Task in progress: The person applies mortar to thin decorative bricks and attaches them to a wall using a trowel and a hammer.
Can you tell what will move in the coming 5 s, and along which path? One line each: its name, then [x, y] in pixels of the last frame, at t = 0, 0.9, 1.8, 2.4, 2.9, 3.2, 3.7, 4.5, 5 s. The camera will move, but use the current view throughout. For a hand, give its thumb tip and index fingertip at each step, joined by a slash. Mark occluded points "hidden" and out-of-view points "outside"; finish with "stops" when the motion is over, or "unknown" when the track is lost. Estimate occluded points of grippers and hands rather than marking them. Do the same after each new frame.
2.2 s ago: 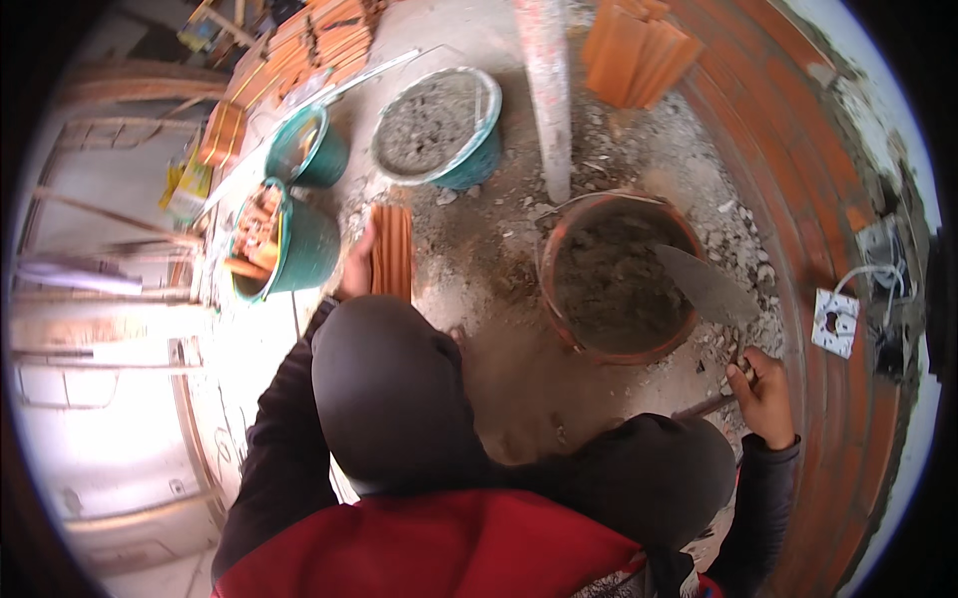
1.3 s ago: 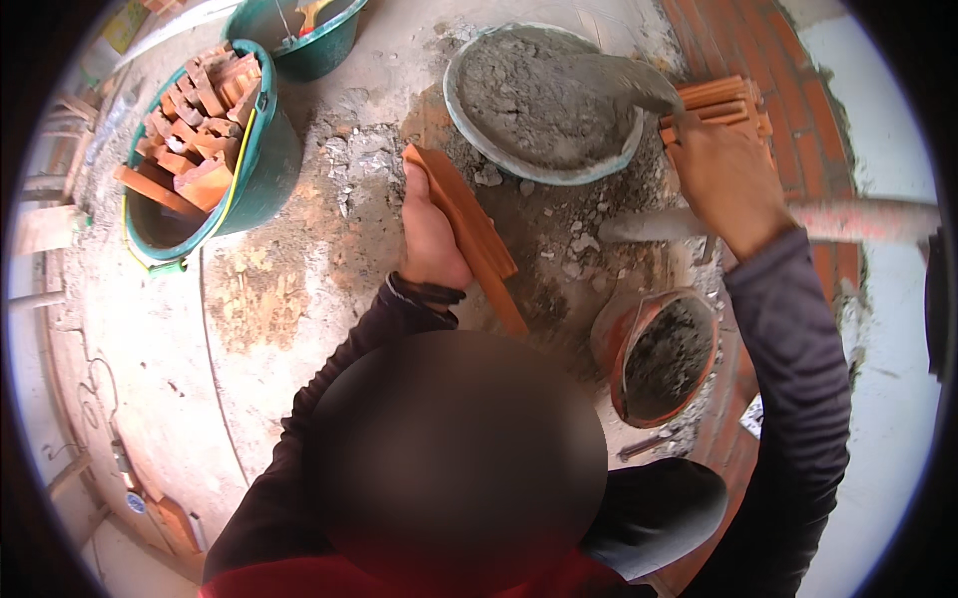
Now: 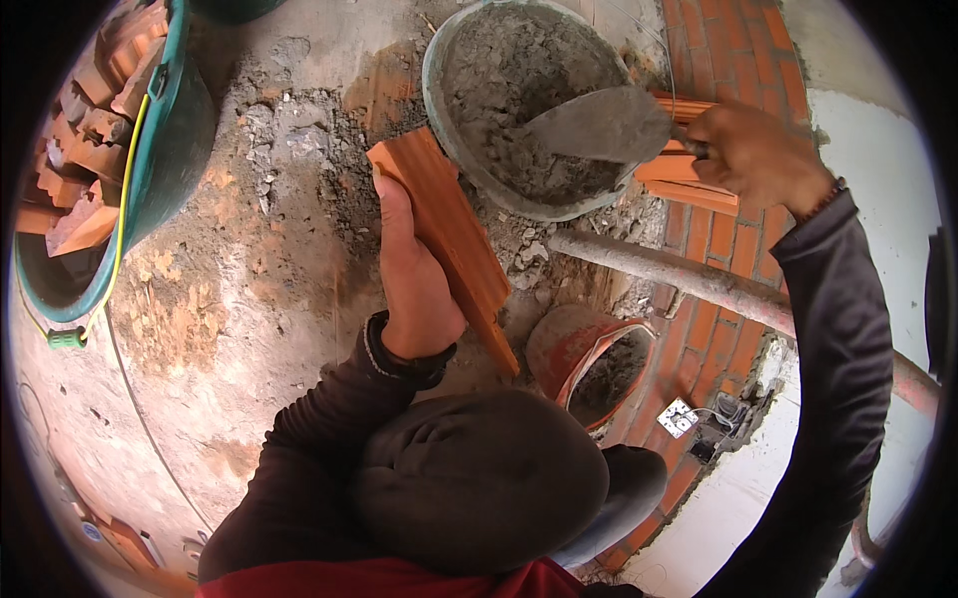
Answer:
thin notched orange brick tile: [448, 236] [438, 227] [445, 230] [430, 211] [503, 198] [611, 240] [654, 291] [600, 227] [584, 152]
steel trowel with wooden handle: [621, 127] [609, 105] [586, 142] [623, 161] [665, 187] [689, 181] [654, 214] [620, 209] [643, 198]
left hand: [373, 183]/[436, 159] [367, 179]/[442, 163] [367, 179]/[446, 169] [345, 152]/[425, 133] [456, 98]/[528, 118] [610, 109]/[664, 157] [675, 149]/[722, 225] [610, 76]/[665, 139] outside/[675, 47]
right hand: [699, 155]/[696, 140] [670, 145]/[669, 135] [621, 176]/[637, 192] [643, 234]/[635, 241] [654, 301]/[643, 281] [618, 281]/[630, 272] [600, 269]/[607, 252] [584, 274]/[593, 255] [600, 278]/[604, 267]

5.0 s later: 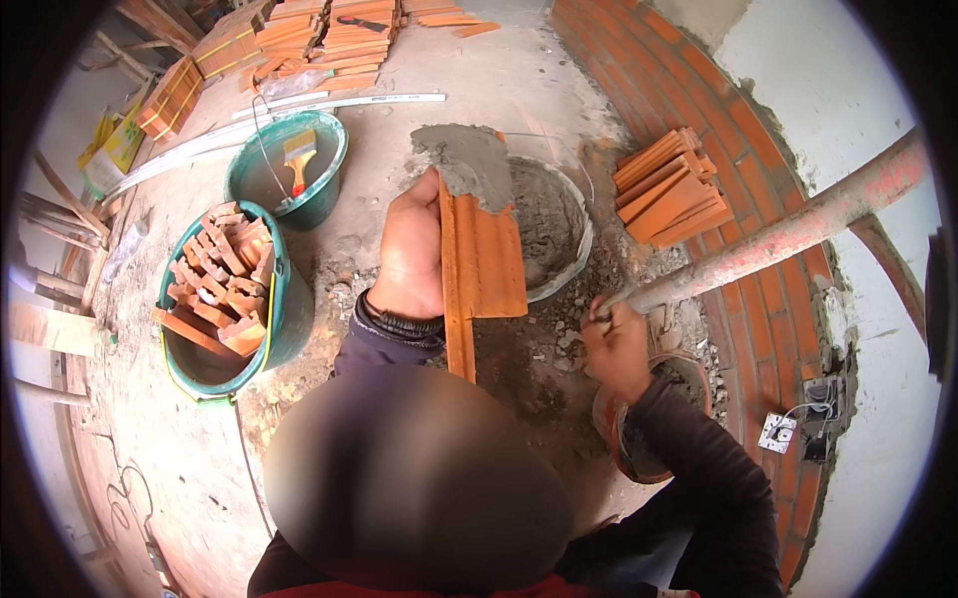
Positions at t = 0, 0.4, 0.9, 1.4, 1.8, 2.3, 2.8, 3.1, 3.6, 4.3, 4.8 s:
thin notched orange brick tile: [479, 247] [495, 268] [489, 289] [499, 316] [495, 318] [489, 314] [483, 316] [481, 316] [489, 324] [470, 318] [469, 321]
steel trowel with wooden handle: [570, 252] [559, 234] [653, 192] [629, 225] [632, 232] [654, 211] [605, 273] [608, 302] [600, 217] [603, 304] [545, 359]
left hand: [434, 169]/[489, 164] [470, 194]/[515, 204] [474, 213]/[514, 218] [495, 243]/[532, 240] [487, 241]/[527, 235] [473, 236]/[517, 234] [464, 241]/[506, 243] [460, 246]/[501, 245] [473, 253]/[508, 255] [450, 250]/[493, 244] [454, 263]/[485, 250]
right hand: [586, 325]/[586, 316] [604, 287]/[614, 330] [673, 297]/[679, 294] [718, 274]/[722, 257] [712, 281]/[711, 260] [722, 283]/[726, 270] [675, 298]/[695, 296] [691, 310]/[705, 321] [696, 250]/[686, 219] [669, 338]/[679, 365] [613, 398]/[621, 413]

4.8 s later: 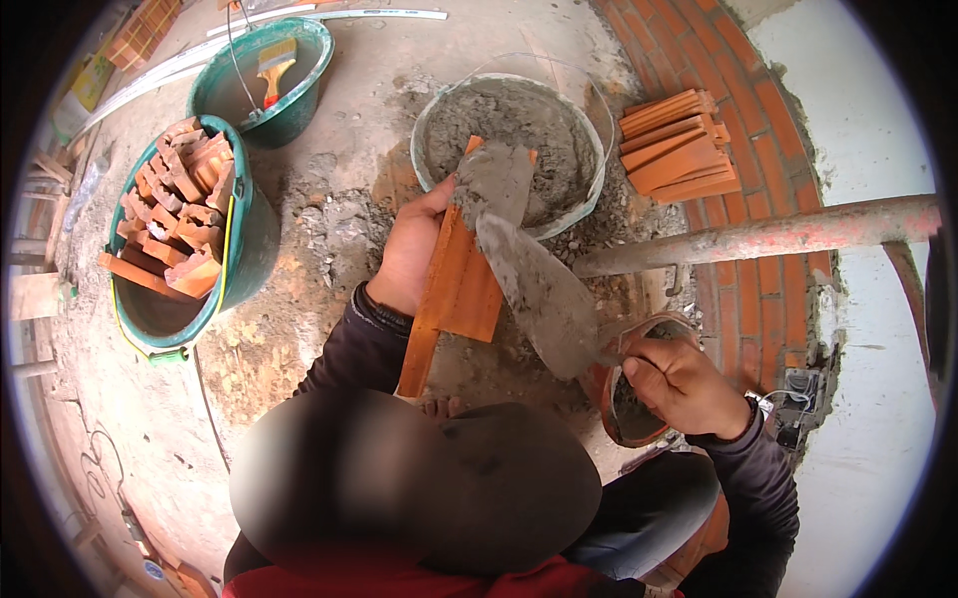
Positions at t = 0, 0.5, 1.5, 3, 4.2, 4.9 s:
thin notched orange brick tile: [467, 257] [476, 259] [481, 256] [423, 240] stops
steel trowel with wooden handle: [554, 311] [586, 301] [573, 225] [530, 130] [573, 154] [599, 137]
left hand: [456, 188]/[494, 176] [468, 188]/[509, 171] [459, 178]/[499, 167] [374, 197]/[410, 174] [365, 195]/[406, 169] [360, 197]/[397, 172]
right hand: [628, 365]/[631, 381] [648, 333]/[655, 376] [583, 329]/[597, 308] [582, 148]/[586, 150] [627, 155]/[629, 148] [649, 154]/[649, 137]

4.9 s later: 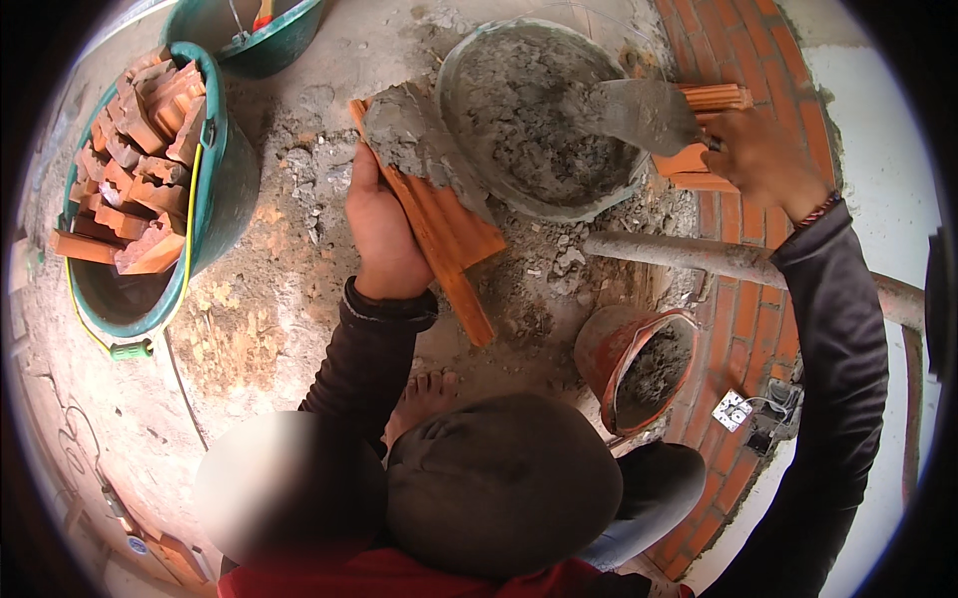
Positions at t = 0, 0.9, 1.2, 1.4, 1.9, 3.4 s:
thin notched orange brick tile: [433, 206] [460, 175] [546, 184] [574, 211] [530, 231] [526, 122]
steel trowel with wooden handle: [653, 118] [650, 140] [661, 195] [639, 224] [616, 253] [634, 220]
left hand: [364, 146]/[413, 117] [396, 97]/[454, 81] [497, 72]/[565, 81] [530, 77]/[601, 97] [493, 93]/[569, 87] [505, 45]/[573, 50]
right hand: [706, 153]/[706, 133] [682, 242]/[671, 235] [616, 301]/[627, 278] [600, 303]/[616, 279] [608, 326]/[617, 301] [633, 314]/[644, 302]

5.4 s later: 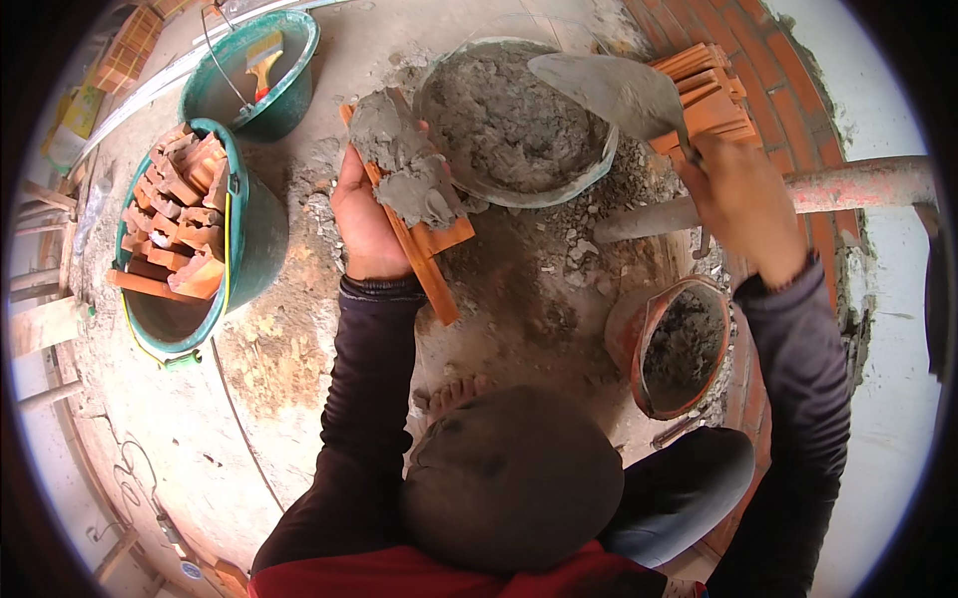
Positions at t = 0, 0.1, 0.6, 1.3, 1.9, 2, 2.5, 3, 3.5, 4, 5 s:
thin notched orange brick tile: [409, 191] [412, 199] [410, 210] [411, 191] [451, 152] [451, 147] [482, 137] [488, 152] [477, 159] [486, 183] [459, 176]
steel trowel with wooden handle: [632, 96] [607, 74] [561, 77] [576, 120] [612, 130] [614, 152] [603, 194] [607, 213] [684, 167] [627, 201] [587, 267]
left hand: [356, 147]/[398, 114] [356, 159]/[394, 126] [345, 174]/[382, 138] [336, 159]/[377, 123] [367, 105]/[423, 77] [366, 99]/[422, 71] [384, 88]/[438, 56] [400, 103]/[447, 79] [407, 84]/[466, 62] [428, 95]/[494, 84] [361, 129]/[410, 84]
right hand: [685, 163]/[696, 157] [662, 110]/[672, 106] [606, 89]/[614, 90] [625, 156]/[640, 182] [664, 214]/[657, 221] [659, 257]/[651, 248] [605, 309]/[617, 274] [631, 297]/[638, 291] [715, 296]/[723, 283] [732, 238]/[750, 247] [603, 365]/[612, 342]

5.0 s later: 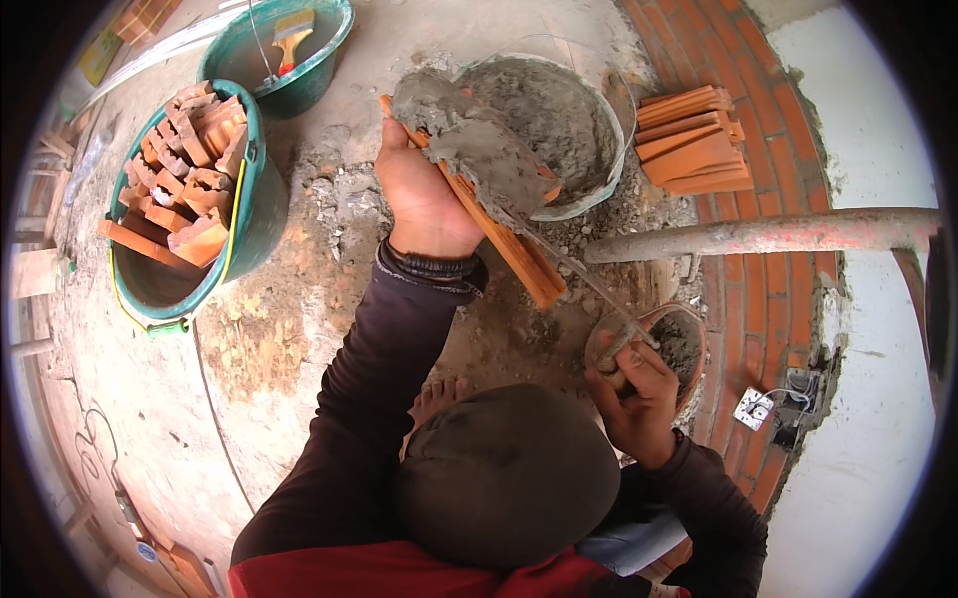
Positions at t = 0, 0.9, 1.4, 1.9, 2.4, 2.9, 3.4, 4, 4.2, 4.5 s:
thin notched orange brick tile: [479, 179] [411, 192] [406, 201] [421, 200] [427, 184] [475, 138] [498, 150] [498, 166] [495, 166] [485, 162]
steel trowel with wooden handle: [587, 281] [622, 138] [578, 121] [581, 130] [575, 148] [645, 207] [655, 253] [654, 272] [657, 276] [672, 261]
left hand: [392, 117]/[446, 83] [318, 141]/[356, 103] [314, 166]/[352, 124] [336, 158]/[372, 124] [335, 145]/[374, 113] [382, 74]/[439, 54] [404, 83]/[457, 63] [422, 111]/[467, 89] [422, 111]/[464, 87] [419, 100]/[469, 76]
right hand: [592, 375]/[604, 353] [677, 206]/[682, 187] [623, 135]/[641, 142] [602, 139]/[629, 153] [623, 160]/[629, 186] [652, 319]/[659, 305] [655, 334]/[671, 315] [669, 351]/[680, 328] [675, 355]/[687, 334] [664, 360]/[675, 342]

